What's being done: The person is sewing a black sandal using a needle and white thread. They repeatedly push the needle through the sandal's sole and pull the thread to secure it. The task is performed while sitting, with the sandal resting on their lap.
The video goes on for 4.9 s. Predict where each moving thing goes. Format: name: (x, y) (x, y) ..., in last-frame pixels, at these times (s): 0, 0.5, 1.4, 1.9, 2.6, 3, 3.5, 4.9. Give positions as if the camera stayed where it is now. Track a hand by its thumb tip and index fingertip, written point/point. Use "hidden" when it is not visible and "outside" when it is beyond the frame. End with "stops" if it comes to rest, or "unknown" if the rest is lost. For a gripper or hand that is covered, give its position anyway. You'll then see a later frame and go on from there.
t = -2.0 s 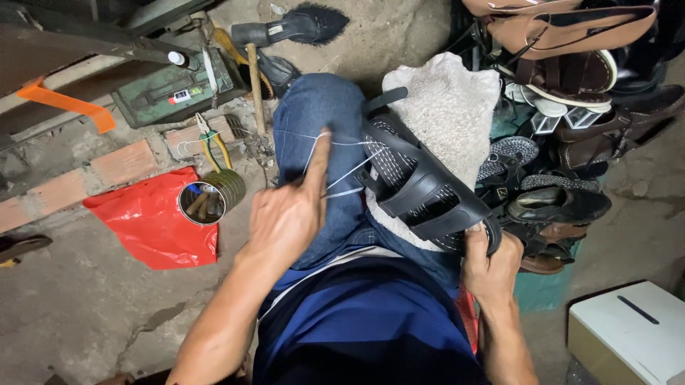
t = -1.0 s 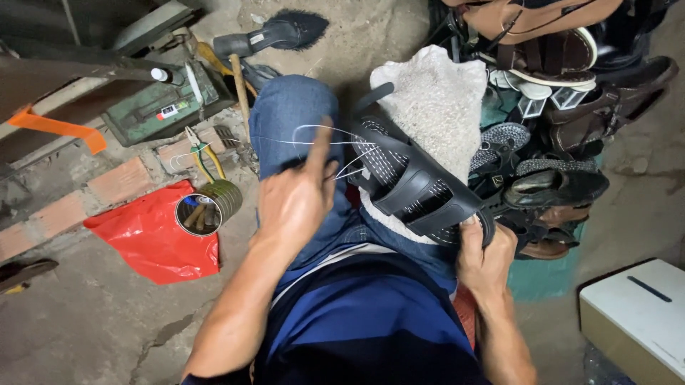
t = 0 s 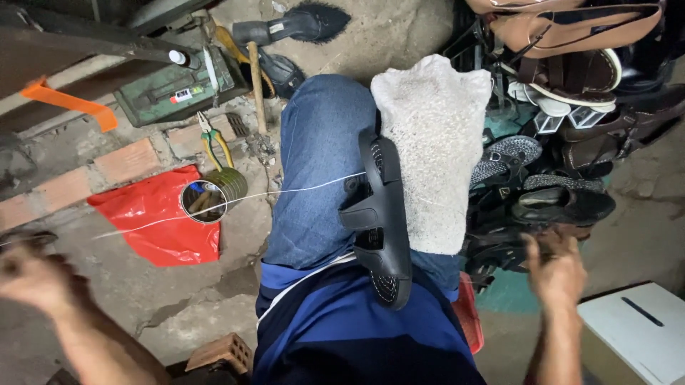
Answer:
black sandal: (382, 219) (392, 210) (387, 213) (389, 217) (447, 188) (458, 194) (459, 195) (396, 212)
white thread: (257, 195) (352, 181) (458, 202) (426, 191) (405, 162) (396, 152) (396, 152) hidden
sewing needle (awl): (360, 181) (359, 185) hidden hidden (368, 171) (419, 179) (416, 173) hidden
left hand: (27, 247)/(42, 248) (353, 187)/(350, 175) (366, 178)/(365, 190) (365, 178)/(356, 191) (363, 195)/(364, 170) (383, 214)/(402, 181) (390, 200)/(414, 169) (397, 179)/(384, 189)
right hand: (525, 239)/(531, 239) (410, 197)/(410, 194) (490, 192)/(471, 213) (443, 289)/(439, 242) (520, 206)/(484, 223) (541, 201)/(507, 206) (543, 203)/(513, 208) (460, 265)/(459, 216)

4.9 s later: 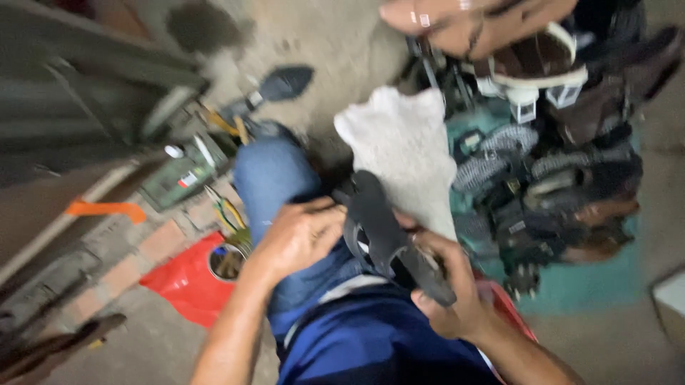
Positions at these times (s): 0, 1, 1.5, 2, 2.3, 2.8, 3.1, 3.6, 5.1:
black sandal: (394, 237) (344, 221) (349, 220) (349, 219) (350, 218) (342, 217) (341, 218) (378, 217) (400, 212)
white thread: hidden hidden hidden (361, 234) (365, 234) (371, 233) (307, 225) (301, 226) (308, 230)
sewing needle (awl): hidden hidden hidden hidden hidden hidden hidden (275, 236) (321, 228)
left hand: (345, 221)/(339, 232) (323, 229)/(324, 228) (328, 224)/(316, 233) (324, 219)/(315, 224) (332, 223)/(316, 226) (317, 226)/(291, 230) (319, 224)/(289, 231) (286, 237)/(252, 249) (321, 246)/(313, 258)
right hand: (419, 291)/(419, 241) (369, 235)/(366, 235) (371, 224)/(361, 204) (376, 230)/(362, 197) (375, 235)/(360, 199) (380, 240)/(393, 243) (377, 242)/(360, 233) (395, 263)/(398, 201) (434, 236)/(450, 267)

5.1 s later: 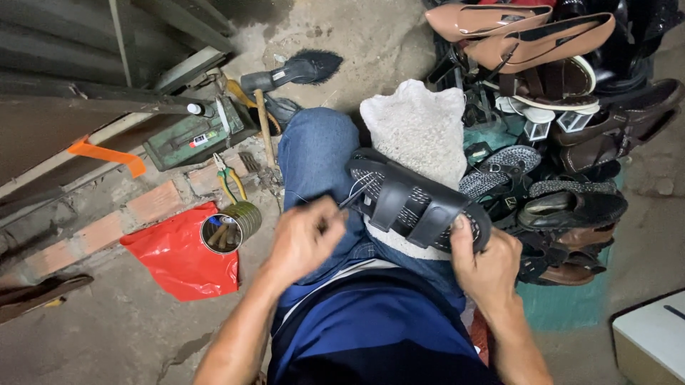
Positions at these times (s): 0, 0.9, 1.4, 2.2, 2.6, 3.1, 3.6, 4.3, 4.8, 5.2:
black sandal: (417, 203) (413, 199) (364, 214) (378, 222) (383, 220) (385, 231) (445, 223) (448, 219) (448, 220) (444, 223)
white thread: (359, 190) (341, 189) (295, 198) (330, 193) (333, 188) (415, 223) (354, 176) (369, 177) stops
sewing needle (awl): (348, 202) (165, 239) (52, 263) (341, 202) (353, 199) (359, 213) (362, 196) (392, 205) (400, 202) hidden
left hand: (345, 220)/(334, 232) (275, 223)/(273, 246) (89, 244)/(91, 267) (326, 200)/(330, 196) (337, 200)/(341, 197) (346, 215)/(358, 210) (329, 212)/(336, 189) (367, 235)/(392, 205) (373, 236)/(393, 205) (371, 229)/(392, 200)
right hand: (458, 224)/(467, 257) (449, 217)/(454, 245) (615, 206)/(633, 177) (390, 203)/(395, 203) (449, 203)/(441, 225) (455, 243)/(459, 258) (506, 237)/(491, 235) (529, 214)/(510, 197) (531, 215)/(511, 198) (487, 239)/(495, 215)

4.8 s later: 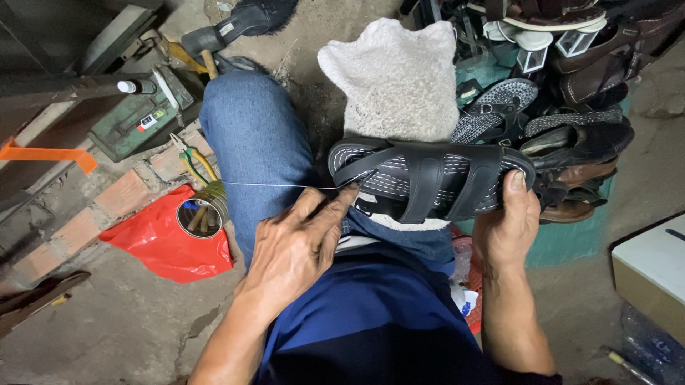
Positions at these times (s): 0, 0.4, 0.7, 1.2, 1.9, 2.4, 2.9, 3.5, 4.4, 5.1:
black sandal: (430, 182) (426, 186) (394, 210) (326, 232) (324, 235) (330, 222) (331, 218) (349, 217) (402, 175) (408, 170)
white thread: (284, 185) (284, 185) (284, 185) (284, 185) (383, 202) (365, 179) (302, 169) (383, 191) (292, 187) (327, 167)
sewing needle (awl): (362, 181) hidden hidden hidden hidden hidden (277, 192) (282, 178) (309, 187) (341, 172)
left hand: (335, 223)/(353, 186) (332, 215)/(353, 177) (323, 205)/(342, 188) (293, 209)/(293, 208) (296, 196)/(298, 206) (307, 188)/(295, 204) (302, 203)/(263, 203) (283, 188)/(273, 210) (304, 172)/(291, 195) (334, 168)/(331, 161)
right hand: (517, 178)/(495, 157) (466, 210)/(477, 180) (426, 254)/(431, 203) (345, 330)/(351, 233) (375, 239)/(366, 234) (366, 196)/(348, 166) (367, 199)/(363, 164) (427, 269)/(444, 280) (441, 210)/(444, 225) (448, 201)/(456, 231)

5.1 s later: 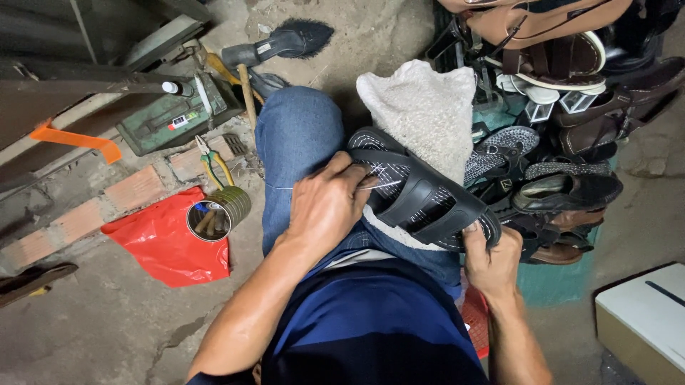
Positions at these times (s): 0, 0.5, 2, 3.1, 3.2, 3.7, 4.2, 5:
black sandal: (423, 195) (426, 194) (416, 187) (381, 206) (382, 206) (391, 210) (396, 210) (457, 218)
white thread: (377, 178) (382, 169) (287, 184) (484, 179) (500, 191) (425, 213) (320, 191) (320, 191)
sewing needle (awl): (377, 186) hidden hidden (349, 183) (350, 191) (367, 200) (374, 200) (397, 211)
left hand: (372, 181)/(368, 175) (374, 180)/(390, 168) (97, 251)/(85, 247) (340, 183)/(343, 176) (335, 190)/(344, 178) (355, 208)/(371, 190) (359, 205)/(376, 187) (365, 245)/(388, 213)
right hand: (469, 224)/(473, 253) (475, 226)/(475, 257) (460, 214)/(480, 253) (586, 183)/(572, 201) (597, 201)/(577, 199) (437, 235)/(440, 232) (419, 307)/(428, 253) (538, 228)/(519, 225)

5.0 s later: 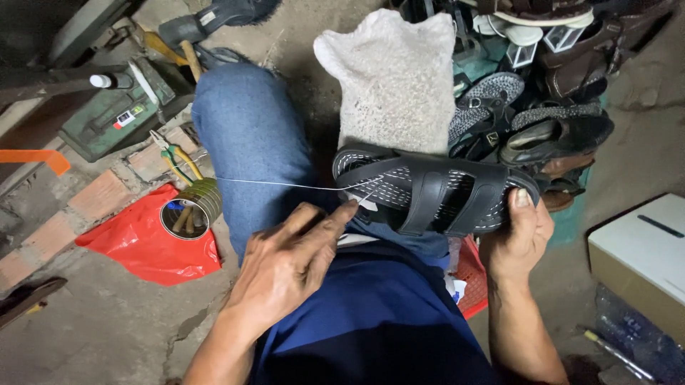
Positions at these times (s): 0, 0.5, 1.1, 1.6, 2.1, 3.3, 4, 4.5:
black sandal: (433, 192) (439, 192) (438, 193) (408, 214) (333, 229) (323, 222) (344, 224) (342, 213)
white thread: (294, 185) (294, 185) (294, 185) (294, 185) (294, 185) (354, 204) (354, 179) (359, 178)
left hand: (331, 241)/(351, 204) (350, 231)/(368, 196) (346, 232)/(368, 193) (344, 214)/(362, 212) (283, 191)/(290, 198) (274, 195)/(267, 213) (308, 194)/(291, 213) (311, 189)/(295, 203)
right hand: (520, 195)/(500, 192) (522, 193)/(506, 193) (512, 209)/(507, 188) (424, 258)/(455, 221) (364, 334)/(366, 245) (395, 219)/(390, 215) (381, 192)/(363, 178) (381, 202)/(351, 174)

